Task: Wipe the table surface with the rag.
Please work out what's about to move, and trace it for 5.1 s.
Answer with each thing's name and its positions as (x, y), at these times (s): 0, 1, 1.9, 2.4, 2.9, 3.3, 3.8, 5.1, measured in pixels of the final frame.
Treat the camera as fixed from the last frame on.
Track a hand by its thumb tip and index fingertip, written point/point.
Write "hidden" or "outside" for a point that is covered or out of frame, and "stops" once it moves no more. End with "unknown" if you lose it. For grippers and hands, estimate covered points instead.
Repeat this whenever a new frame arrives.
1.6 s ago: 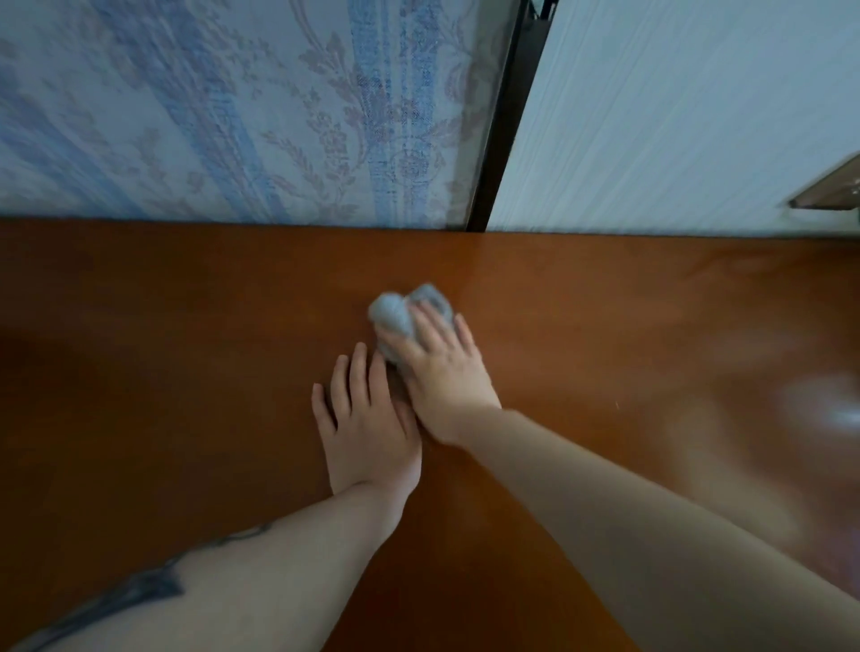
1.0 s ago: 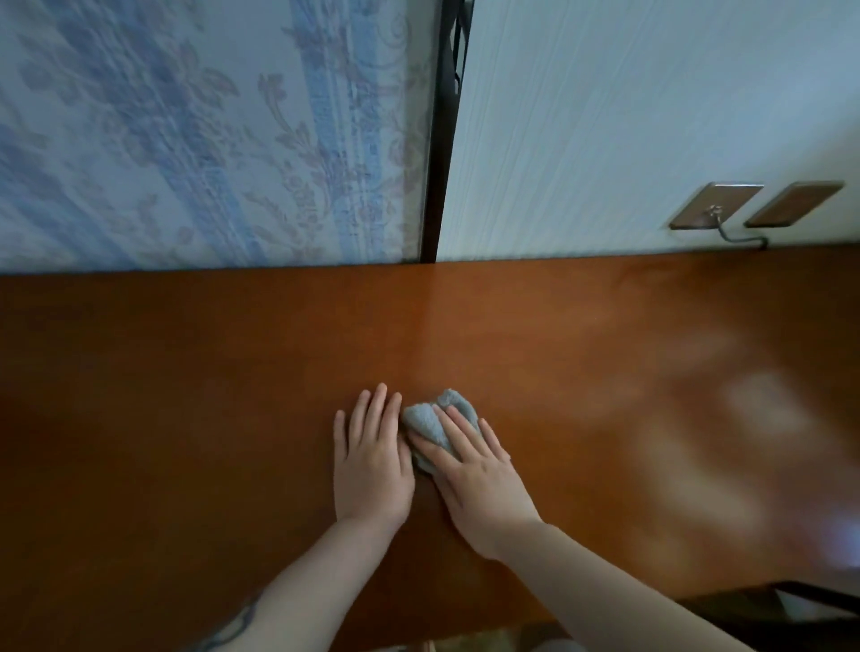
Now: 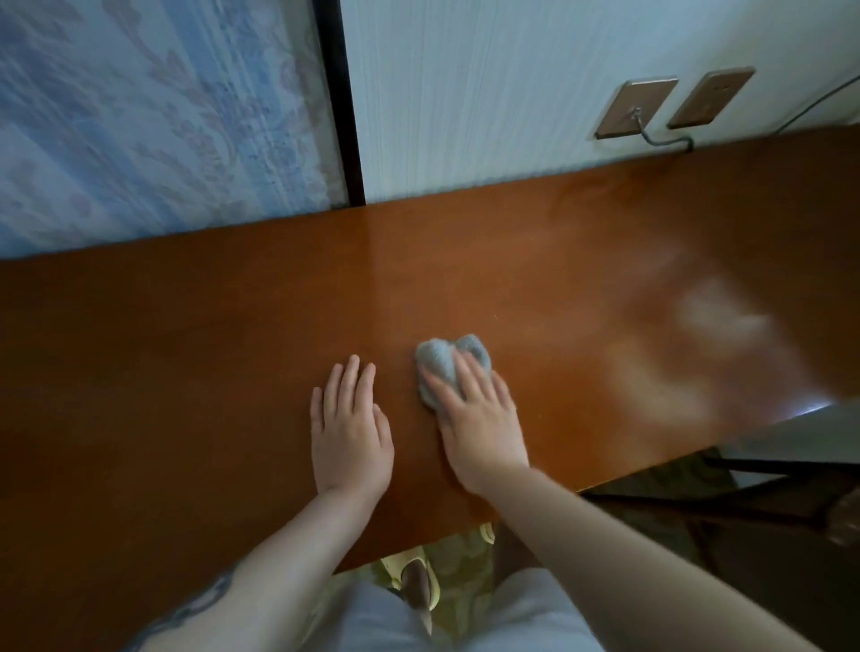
light blue-gray rag: (451, 367) (478, 356) (538, 371) (558, 358) (562, 352) (550, 416) (539, 421) (487, 293)
left hand: (371, 405)/(365, 368) (407, 416)/(400, 378) (460, 433)/(464, 392) (461, 432)/(465, 393) (462, 430)/(464, 394) (460, 430)/(465, 395) (458, 431)/(463, 397) (414, 321)/(400, 290)
right hand: (441, 400)/(426, 358) (451, 386)/(449, 348) (536, 403)/(518, 367) (543, 385)/(535, 352) (544, 376)/(540, 342) (555, 464)/(531, 424) (544, 470)/(520, 427) (466, 323)/(465, 291)

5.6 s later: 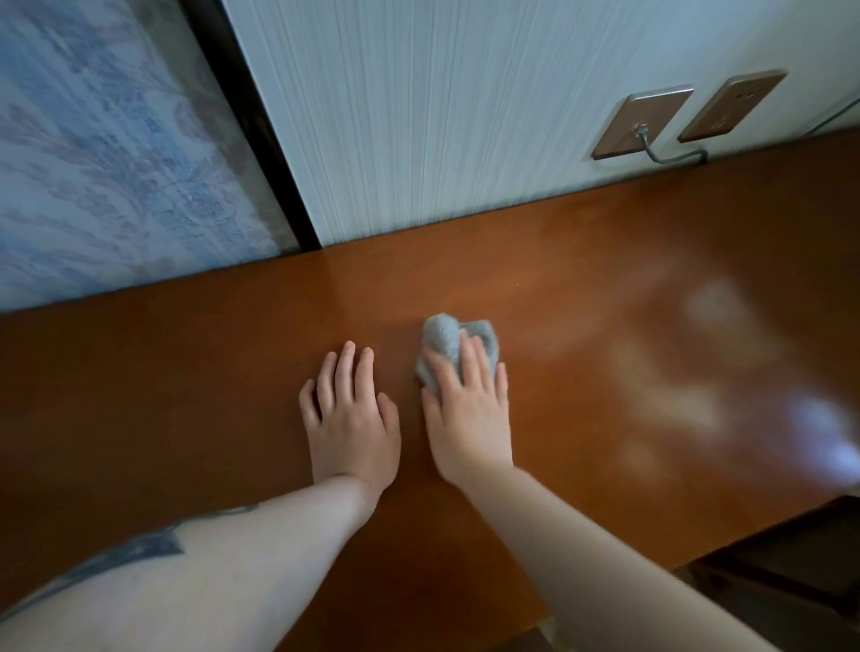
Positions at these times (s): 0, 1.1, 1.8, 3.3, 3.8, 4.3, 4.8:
light blue-gray rag: (457, 350) (424, 387) (509, 364) (486, 475) (458, 519) (442, 497) (454, 506)
left hand: (374, 396)/(362, 357) (379, 395)/(365, 359) (381, 389)/(367, 357) (392, 469)/(393, 437) (392, 489)/(390, 447) (379, 489)/(371, 449) (376, 488)/(372, 450)
right hand: (430, 382)/(429, 346) (424, 437)/(400, 398) (502, 406)/(483, 364) (488, 535)/(463, 483) (459, 587)/(433, 535) (435, 555)/(412, 504) (451, 569)/(423, 516)

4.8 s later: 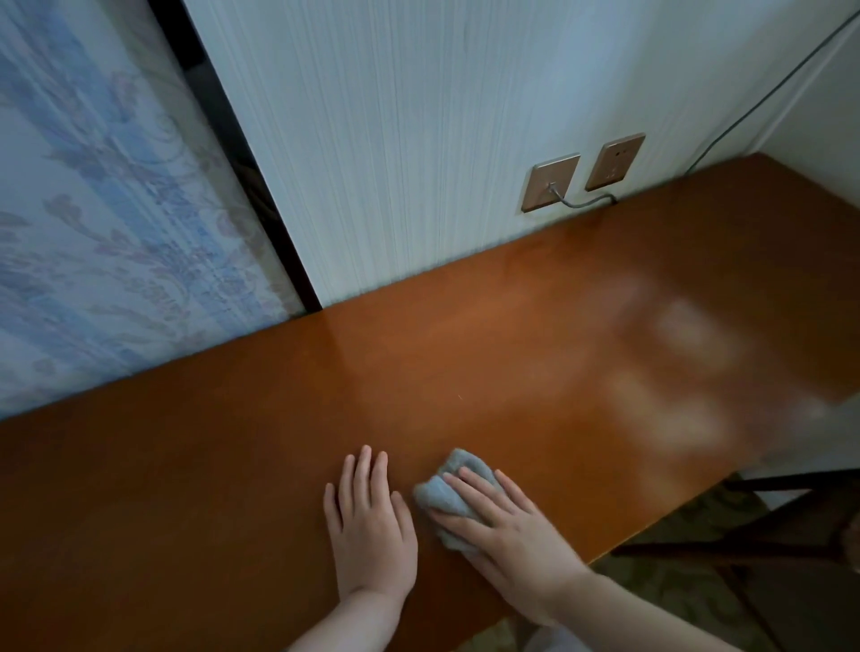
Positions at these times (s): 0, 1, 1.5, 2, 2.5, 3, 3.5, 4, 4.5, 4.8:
light blue-gray rag: (457, 495) (450, 503) (442, 482) (458, 510) (540, 488) (531, 471) (498, 420) (466, 418) (448, 390) (490, 369)
left hand: (389, 494)/(382, 464) (390, 494)/(382, 462) (392, 495)/(384, 466) (391, 495)/(387, 461) (478, 445)/(465, 411) (461, 455)/(435, 431) (453, 459)/(431, 440) stops
right hand: (462, 550)/(432, 508) (462, 568)/(431, 525) (447, 537)/(421, 495) (464, 568)/(435, 524) (540, 540)/(515, 488) (557, 524)/(518, 493) (518, 455)/(478, 433) (486, 447)/(442, 431) (462, 419)/(427, 399) (514, 394)/(474, 384)

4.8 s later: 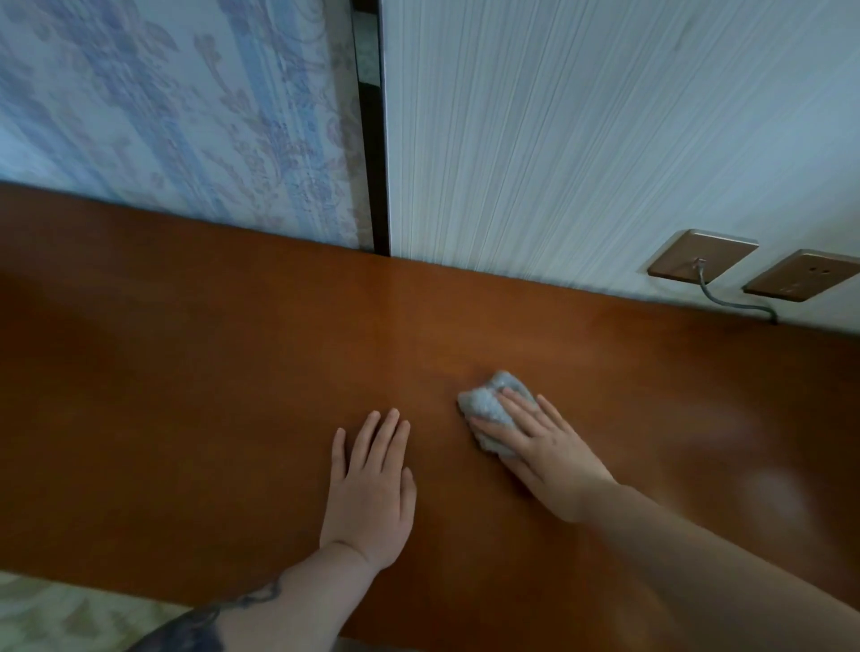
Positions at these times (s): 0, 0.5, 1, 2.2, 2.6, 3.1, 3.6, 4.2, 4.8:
light blue-gray rag: (497, 409) (497, 407) (513, 406) (483, 298) (515, 308) (516, 284) (454, 279) (547, 288) (556, 290)
left hand: (405, 468)/(402, 431) (406, 467)/(403, 430) (406, 445)/(406, 417) (401, 342)/(404, 322) (402, 338)/(403, 324) (406, 341)/(402, 326) (397, 343)/(381, 323) (399, 340)/(395, 315) (500, 333)/(486, 305)
right hand: (504, 448)/(473, 412) (503, 448)/(477, 411) (507, 440)/(492, 402) (453, 319)/(460, 289) (494, 331)/(496, 305) (502, 307)/(502, 282) (451, 302)/(439, 274) (528, 306)/(530, 283) (532, 305)/(537, 275)

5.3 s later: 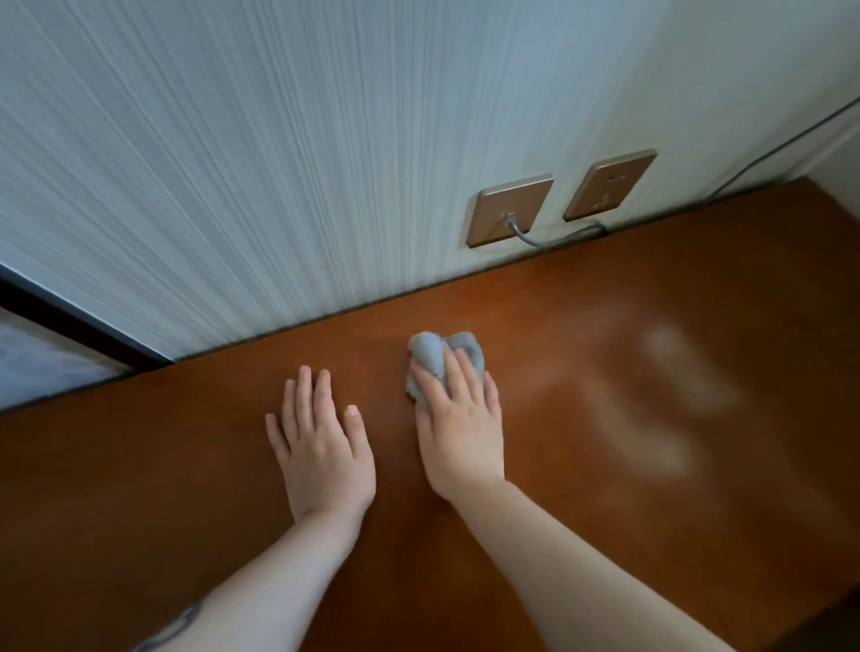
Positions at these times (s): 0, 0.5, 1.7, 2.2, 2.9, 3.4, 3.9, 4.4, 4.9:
light blue-gray rag: (443, 364) (576, 438) outside (507, 651) (584, 562) (522, 569) (510, 546) (602, 614) (641, 620)
left hand: (344, 406)/(323, 376) (468, 528)/(463, 478) (455, 621)/(466, 567) (456, 632)/(460, 567) (464, 638)/(462, 567) (369, 637)/(385, 571) (369, 631)/(380, 572) (365, 625)/(378, 573) (514, 591)/(532, 554)
right hand: (425, 398)/(418, 362) (545, 468)/(548, 420) outside outside (558, 599)/(552, 533) (519, 628)/(495, 563) (502, 596)/(479, 534) (574, 648)/(573, 585) outside/(602, 610)

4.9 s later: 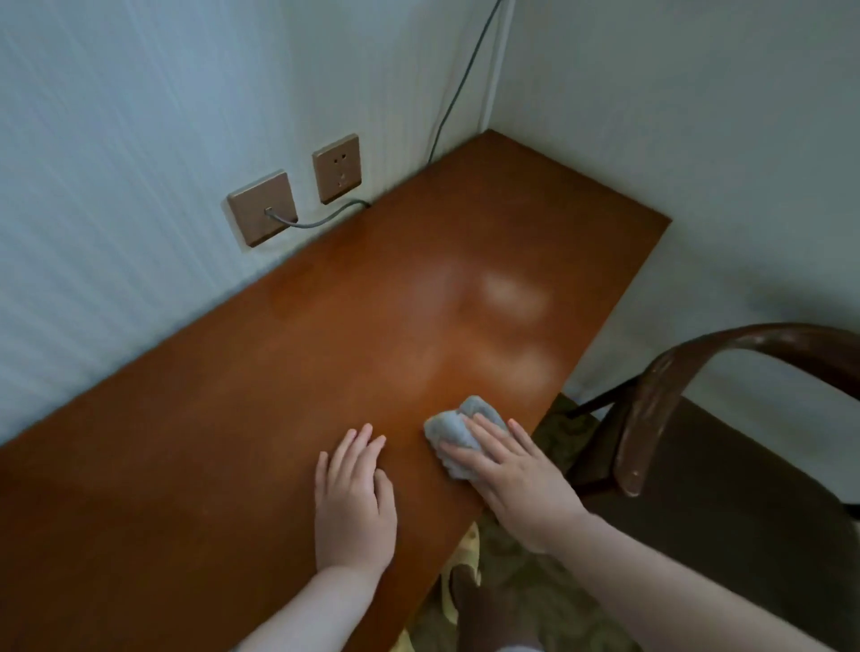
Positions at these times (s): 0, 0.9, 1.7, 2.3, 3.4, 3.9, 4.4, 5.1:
light blue-gray rag: (464, 433) (422, 447) (416, 341) (367, 355) (307, 362) (302, 309) (288, 284) (259, 353)
left hand: (376, 465)/(384, 437) (362, 464)/(375, 449) (317, 412)/(300, 383) (278, 405)/(267, 370) (255, 400)/(245, 381) (242, 401)/(237, 384) (227, 400)/(205, 387) (232, 404)/(211, 389)
right hand: (471, 475)/(441, 444) (441, 488)/(403, 460) (406, 365)/(397, 340) (353, 385)/(340, 354) (304, 393)/(280, 369) (297, 339)/(274, 310) (278, 310)/(266, 283) (285, 381)/(242, 370)

